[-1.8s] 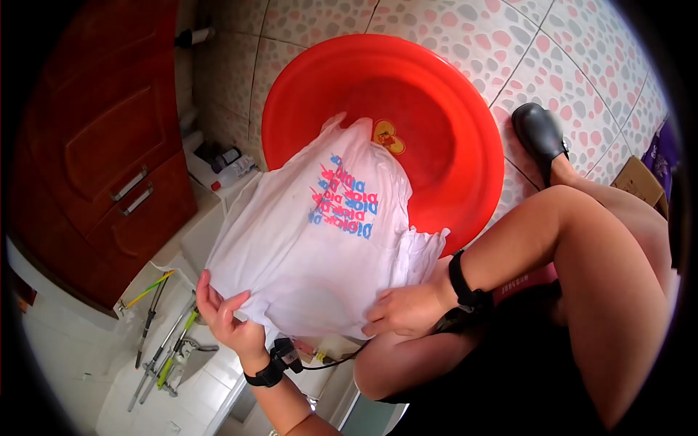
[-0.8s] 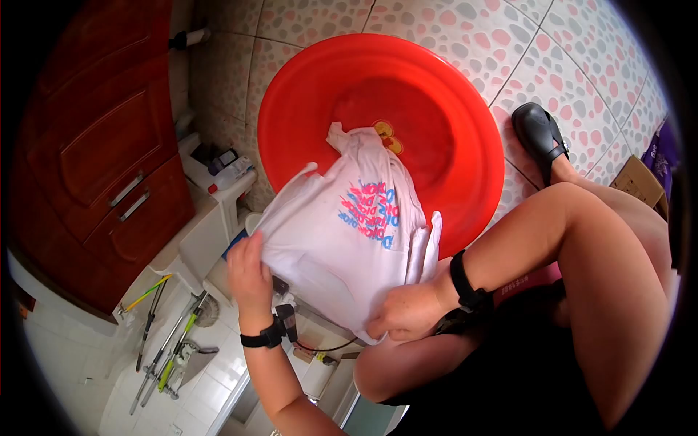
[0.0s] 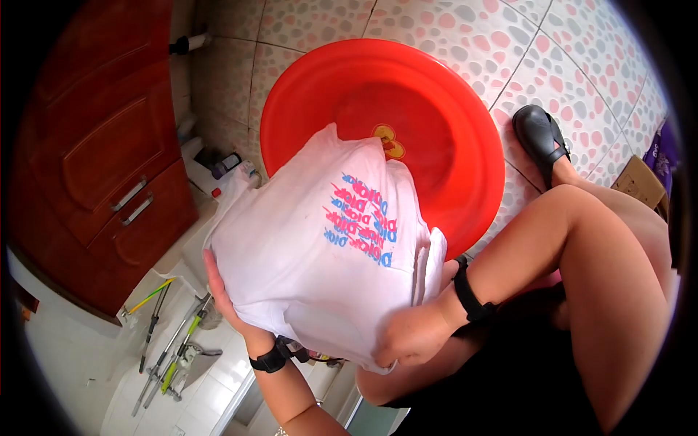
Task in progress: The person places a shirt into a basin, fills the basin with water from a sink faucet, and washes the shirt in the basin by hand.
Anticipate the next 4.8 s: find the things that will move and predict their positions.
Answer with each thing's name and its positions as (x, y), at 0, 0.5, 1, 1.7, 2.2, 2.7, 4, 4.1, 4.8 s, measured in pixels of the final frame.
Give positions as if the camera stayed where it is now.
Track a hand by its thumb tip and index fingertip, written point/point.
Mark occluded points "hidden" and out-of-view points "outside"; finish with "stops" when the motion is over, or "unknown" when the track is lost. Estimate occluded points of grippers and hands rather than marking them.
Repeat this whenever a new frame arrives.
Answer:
white T-shirt with pink and blue print: (327, 246) (323, 247) (328, 244) (323, 207) (346, 187) (291, 204) (310, 229) (310, 235) (367, 164)
left hand: (226, 271)/(211, 244) (227, 280)/(194, 258) (223, 267)/(202, 244) (290, 236)/(300, 224) (322, 232)/(310, 210) (265, 255)/(248, 221) (272, 277)/(261, 254) (265, 283)/(258, 261) (322, 170)/(341, 170)
right hand: (401, 359)/(391, 360) (405, 362)/(395, 361) (406, 353)/(390, 352) (314, 164)/(306, 161) (342, 280)/(313, 248) (347, 227)/(332, 199) (379, 298)/(358, 293) (374, 308)/(353, 304) (381, 104)/(376, 80)

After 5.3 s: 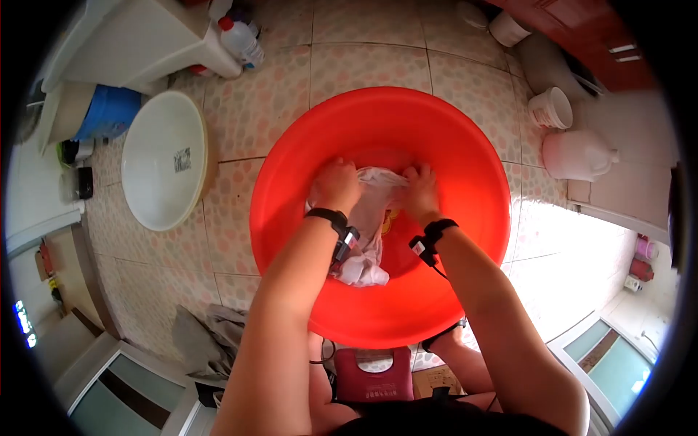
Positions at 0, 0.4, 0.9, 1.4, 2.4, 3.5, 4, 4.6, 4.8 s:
white T-shirt with pink and blue print: (369, 220) (371, 224) (389, 231) (391, 221) (388, 217) (386, 191) (386, 182) stops
left hand: (357, 182)/(348, 163) (379, 163)/(371, 178) (396, 196)/(397, 208) (395, 185)/(375, 172) (382, 184)/(393, 187) (380, 207)/(386, 220) (384, 211)/(389, 225) (392, 195)/(402, 198) (397, 199)/(407, 201)
right hand: (401, 185)/(408, 168) (394, 182)/(394, 186) (391, 189)/(391, 202) (433, 169)/(428, 176) (392, 197)/(390, 207) (413, 210)/(411, 191) (404, 211)/(416, 199) (407, 187)/(414, 183) (411, 188)/(416, 183)

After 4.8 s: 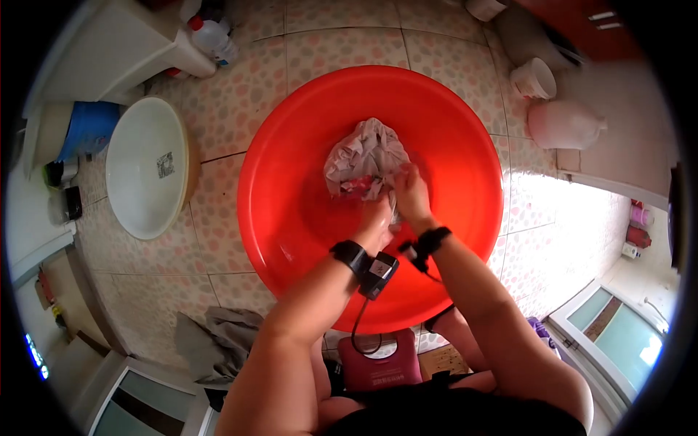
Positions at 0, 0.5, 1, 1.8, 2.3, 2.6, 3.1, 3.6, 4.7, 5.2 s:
white T-shirt with pink and blue print: (366, 166) (373, 175) (370, 169) (359, 175) (374, 186) (357, 185) (344, 181) (356, 185) (377, 202) (357, 177)
left hand: (384, 180)/(394, 181) (372, 196)/(377, 205) (383, 193)/(388, 190) (370, 233)/(363, 227) (323, 164)/(317, 160) (367, 173)/(389, 190) (361, 172)/(375, 174) (371, 172)/(377, 173) (364, 175)/(368, 171) (344, 165)/(356, 171)
right hand: (397, 167)/(402, 163) (417, 192)/(424, 188) (379, 217)/(388, 215) (380, 171)/(381, 138) (417, 179)/(426, 164) (394, 197)/(396, 184) (376, 178)/(381, 182) (402, 176)/(414, 165) (383, 179)/(389, 183) (368, 196)/(362, 183)

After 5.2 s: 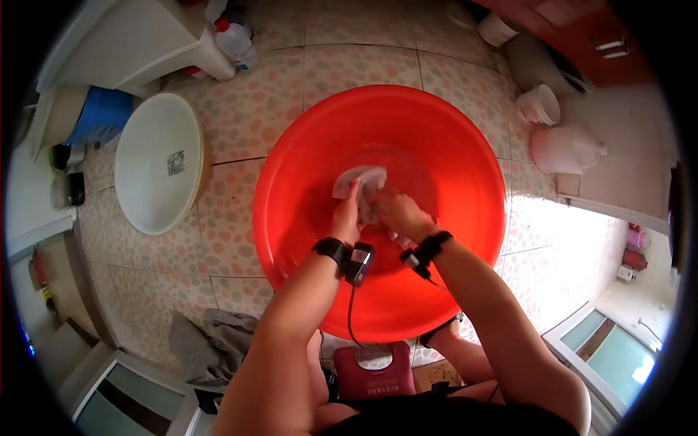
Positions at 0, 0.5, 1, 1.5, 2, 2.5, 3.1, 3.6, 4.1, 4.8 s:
white T-shirt with pink and blue print: (366, 192) (386, 204) (377, 181) (391, 185) (454, 204) (447, 190) (449, 179) (516, 170) (458, 208) (348, 192)
left hand: (355, 178)/(365, 186) (371, 174)/(381, 182) (364, 196)/(366, 197) (423, 185)/(430, 195) (409, 183)/(429, 176) (369, 130)/(383, 128) (336, 158)/(329, 160) outside/(397, 23) (340, 179)/(350, 164) (346, 189)/(353, 202)
right hand: (376, 210)/(371, 197) (394, 181)/(400, 182) (430, 184)/(429, 171) (445, 194)/(427, 191) (517, 179)/(489, 168) (490, 203)/(484, 185) (523, 147)/(499, 153) (600, 108)/(575, 105) (536, 175)/(522, 179) (374, 211)/(380, 184)

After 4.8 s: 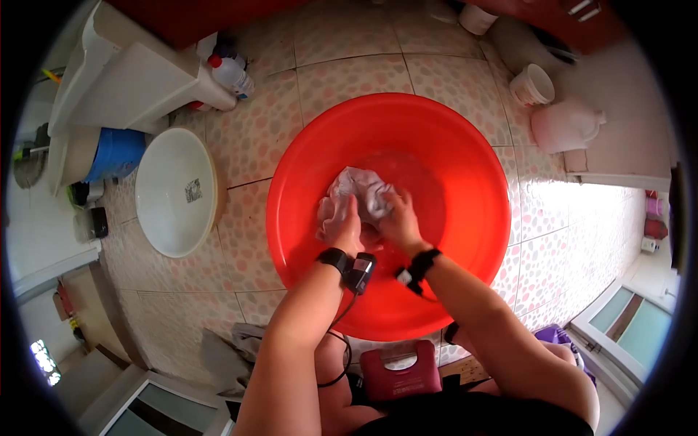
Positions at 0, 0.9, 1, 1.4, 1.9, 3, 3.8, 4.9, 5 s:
white T-shirt with pink and blue print: (356, 201) (357, 200) (354, 205) (374, 213) (386, 203) (381, 205) (399, 172) (383, 199) (387, 210)
left hand: (353, 198)/(363, 209) (335, 201)/(338, 211) (337, 194)/(350, 205) (358, 188)/(375, 185) (361, 195)/(348, 186) (425, 236)/(422, 225) (381, 207)/(391, 222) (379, 198)/(384, 211) (370, 203)/(394, 222)
right hand: (381, 215)/(384, 188) (386, 189)/(405, 169) (372, 217)/(369, 193) (359, 203)/(368, 195) (423, 181)/(426, 166) (417, 196)/(408, 196) (447, 171)/(447, 168) (404, 227)/(395, 195) (407, 230)/(392, 206)

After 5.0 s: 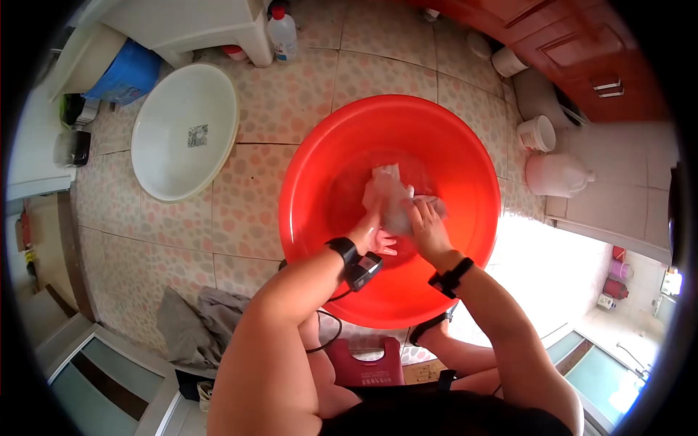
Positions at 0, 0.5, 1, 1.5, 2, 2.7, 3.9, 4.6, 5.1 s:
white T-shirt with pink and blue print: (395, 203) (423, 236) (437, 228) (436, 225) (410, 213) (434, 221) (411, 213) (416, 211) (367, 198)
left hand: (381, 192)/(392, 217) (414, 201)/(426, 205) (433, 220)/(444, 219) (453, 233)/(451, 224) (431, 219)/(427, 213) (435, 216)/(447, 224) (429, 228)/(424, 229) (405, 227)/(405, 206) (351, 225)/(350, 201)
right hand: (411, 224)/(405, 199) (439, 268)/(436, 237) (445, 202)/(427, 185) (416, 211)/(415, 204) (395, 197)/(399, 195) (470, 183)/(433, 178) (401, 183)/(402, 186) (441, 194)/(429, 184) (443, 209)/(436, 198)

